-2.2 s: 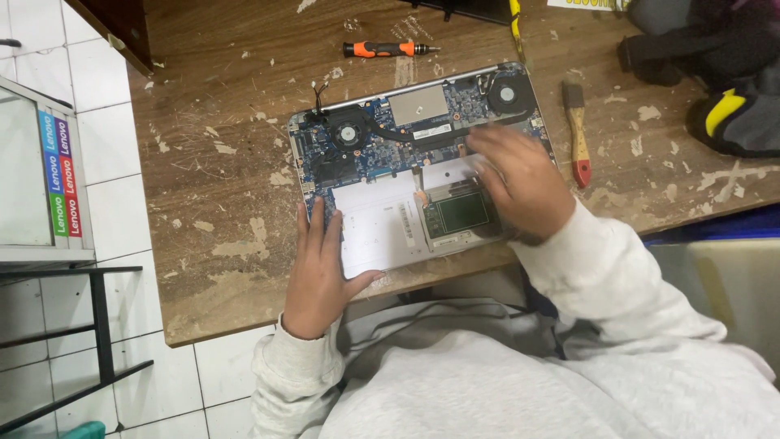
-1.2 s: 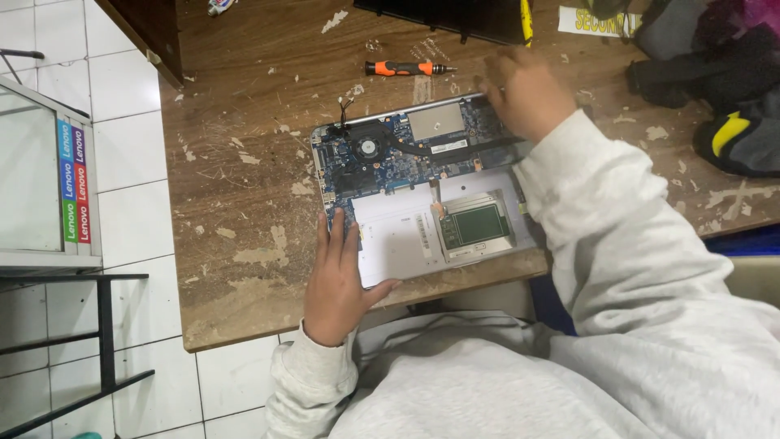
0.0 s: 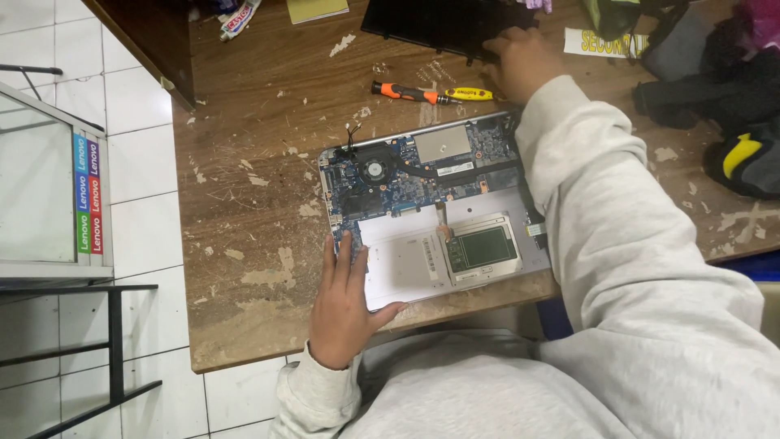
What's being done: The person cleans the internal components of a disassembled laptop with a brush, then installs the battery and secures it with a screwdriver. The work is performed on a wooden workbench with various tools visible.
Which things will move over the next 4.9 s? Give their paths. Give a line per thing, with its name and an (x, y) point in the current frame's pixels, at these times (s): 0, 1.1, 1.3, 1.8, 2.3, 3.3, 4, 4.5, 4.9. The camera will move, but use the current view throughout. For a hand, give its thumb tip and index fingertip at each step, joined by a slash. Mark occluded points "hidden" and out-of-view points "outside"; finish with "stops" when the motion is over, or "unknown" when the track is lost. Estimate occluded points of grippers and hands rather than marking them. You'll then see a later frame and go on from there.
black laptop battery: (445, 24) outside (456, 4) (487, 9) (480, 105) (470, 252) (464, 253) (460, 249) (453, 251)
left hand: (403, 304)/(365, 246) (402, 299)/(365, 245) (401, 299)/(364, 245) (398, 298)/(363, 244) (392, 294)/(360, 247) (354, 306)/(357, 293) (347, 317)/(358, 301) (345, 311)/(354, 297) (345, 312)/(354, 297)
right hand: (484, 68)/(487, 42) (493, 12)/(488, 5) outside outside unknown

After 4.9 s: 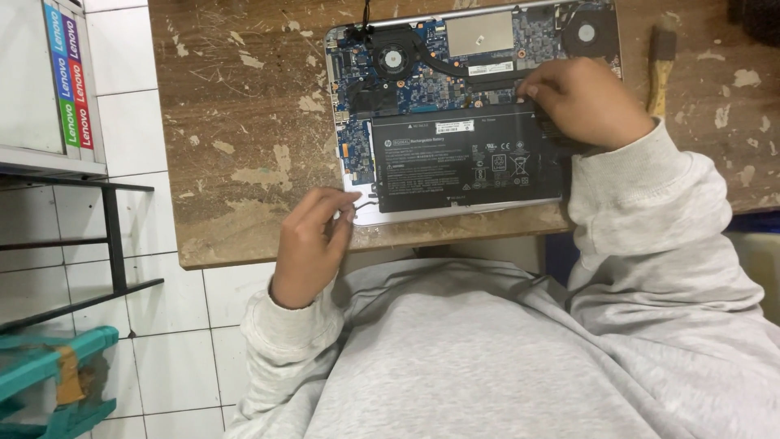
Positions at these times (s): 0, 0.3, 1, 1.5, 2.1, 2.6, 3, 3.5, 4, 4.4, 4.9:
left hand: (348, 211)/(359, 195) (350, 217)/(361, 202) (348, 217)/(361, 203) (400, 202)/(398, 180) (449, 206)/(443, 169) (449, 201)/(440, 167) (450, 203)/(441, 167) (451, 203)/(442, 167) (451, 203)/(451, 165) (450, 204)/(457, 166) (460, 211)/(461, 173)
right hand: (533, 87)/(523, 95) (528, 88)/(517, 83) (519, 139)/(515, 114) (526, 167)/(526, 137) (505, 187)/(501, 163) (553, 172)/(553, 146) (601, 155)/(599, 139) (625, 163)/(605, 153) (590, 174)/(592, 161) (552, 183)/(554, 158) (544, 178)/(549, 154)

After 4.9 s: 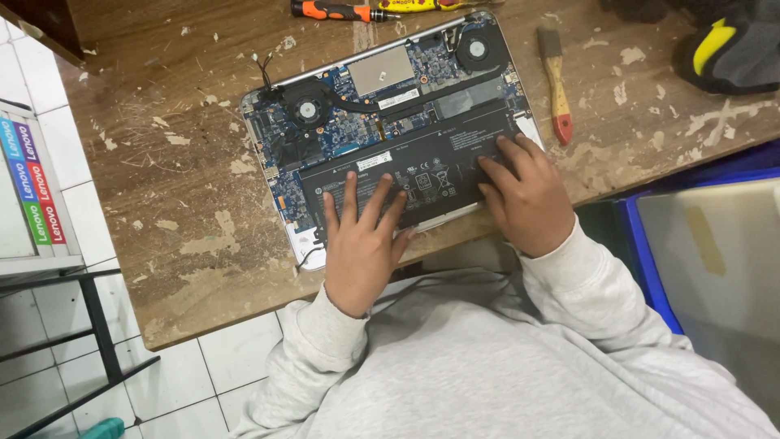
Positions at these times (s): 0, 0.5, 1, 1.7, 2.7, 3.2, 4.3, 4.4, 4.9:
orange and black screwdriver: (341, 11) (341, 11) (341, 11) (337, 8) outside (418, 131) (569, 178) (526, 206) (479, 267)
left hand: (412, 230)/(403, 195) (405, 226)/(401, 196) (410, 225)/(404, 198) (404, 216)/(406, 195) (402, 216)/(396, 191) (378, 193)/(370, 174) (357, 210)/(364, 197) (392, 229)/(393, 213) (415, 247)/(415, 240)
right hand: (484, 181)/(482, 159) (500, 157)/(498, 137) (665, 89)/(661, 74) (358, 20)/(353, 13) (404, 14)/outside (430, 147)/(414, 116) (588, 176)/(569, 151) (543, 207)/(530, 189) (468, 268)/(468, 259)

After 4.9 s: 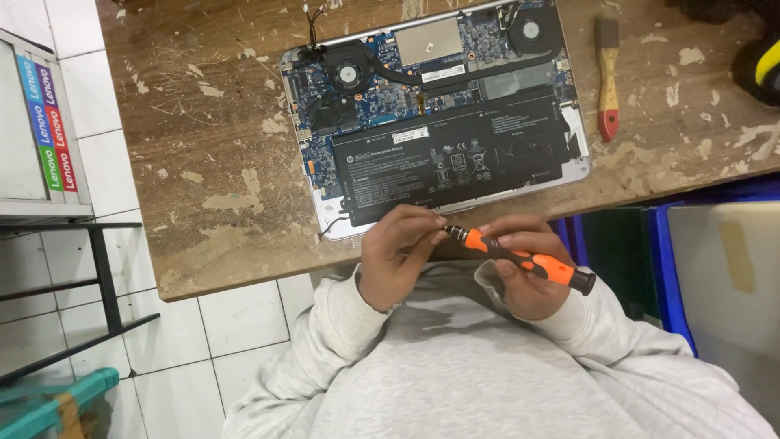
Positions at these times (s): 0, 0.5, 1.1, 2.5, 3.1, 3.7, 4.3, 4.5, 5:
orange and black screwdriver: (514, 254) (507, 271) (492, 271) (497, 266) (499, 256) (502, 254) (500, 254) (501, 254) (484, 252)
left hand: (442, 230)/(443, 222) (413, 222)/(420, 225) (411, 218)/(420, 221) (416, 217)/(424, 222) (412, 216)/(418, 220) (411, 216)/(418, 220) (409, 215)/(416, 219) (378, 206)/(387, 210) (282, 164)/(281, 162)
right hand: (494, 257)/(496, 247) (487, 278)/(491, 260) (470, 280)/(475, 266) (475, 273)/(477, 261) (482, 270)/(484, 253) (484, 269)/(484, 252) (482, 268)/(482, 251) (485, 267)/(486, 250) (476, 248)/(478, 245)

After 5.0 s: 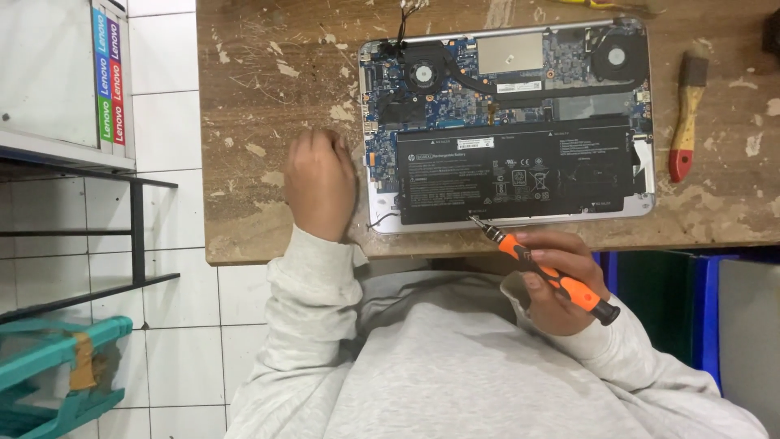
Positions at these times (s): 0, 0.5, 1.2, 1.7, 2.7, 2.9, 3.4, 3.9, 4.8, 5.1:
orange and black screwdriver: (545, 268) (530, 266) (435, 26) (346, 46) (479, 157) (485, 167) (500, 188) (502, 198) (501, 198) (510, 184)
left hand: (339, 148)/(338, 146) (344, 123)/(335, 125) (337, 124)/(344, 124) (347, 127)/(350, 130) (393, 148)/(395, 142) (396, 152)/(403, 149) (407, 160)/(421, 160) (408, 168)/(422, 168) (413, 172)/(424, 169) (414, 170)/(427, 159)
right hand: (523, 263)/(528, 261) (509, 262)/(518, 264) (418, 30)/(418, 11) (340, 59)/(338, 42) (478, 172)/(478, 148) (491, 183)/(490, 156) (504, 203)/(504, 179) (500, 211)/(497, 192) (504, 210)/(499, 189) (516, 194)/(511, 175)

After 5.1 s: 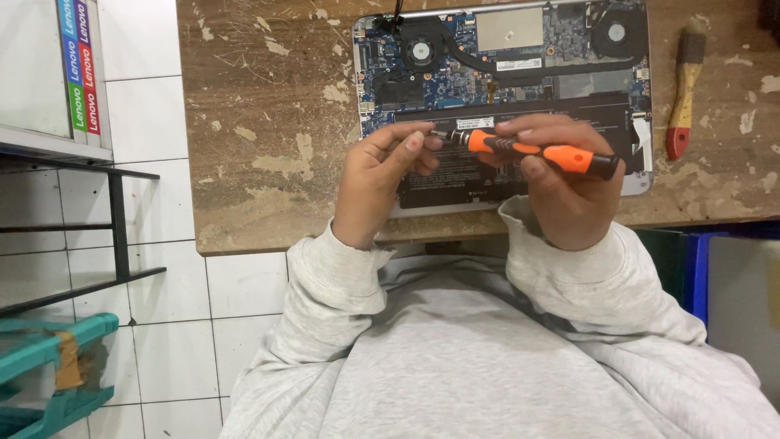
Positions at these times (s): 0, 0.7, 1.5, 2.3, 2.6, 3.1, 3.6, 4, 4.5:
orange and black screwdriver: (524, 149) (513, 88) (472, 87) (457, 80) (458, 76) (460, 76) (457, 75) (460, 72) (451, 77)
left hand: (419, 139)/(431, 128) (423, 161)/(438, 142) stops
right hand: (530, 159)/(524, 139) (500, 86)/(503, 80) (459, 85)/(466, 84) (461, 75)/(456, 7) (464, 78)/outside (439, 66)/(449, 2) (442, 79)/outside (446, 75)/(447, 28) (448, 83)/(442, 19)

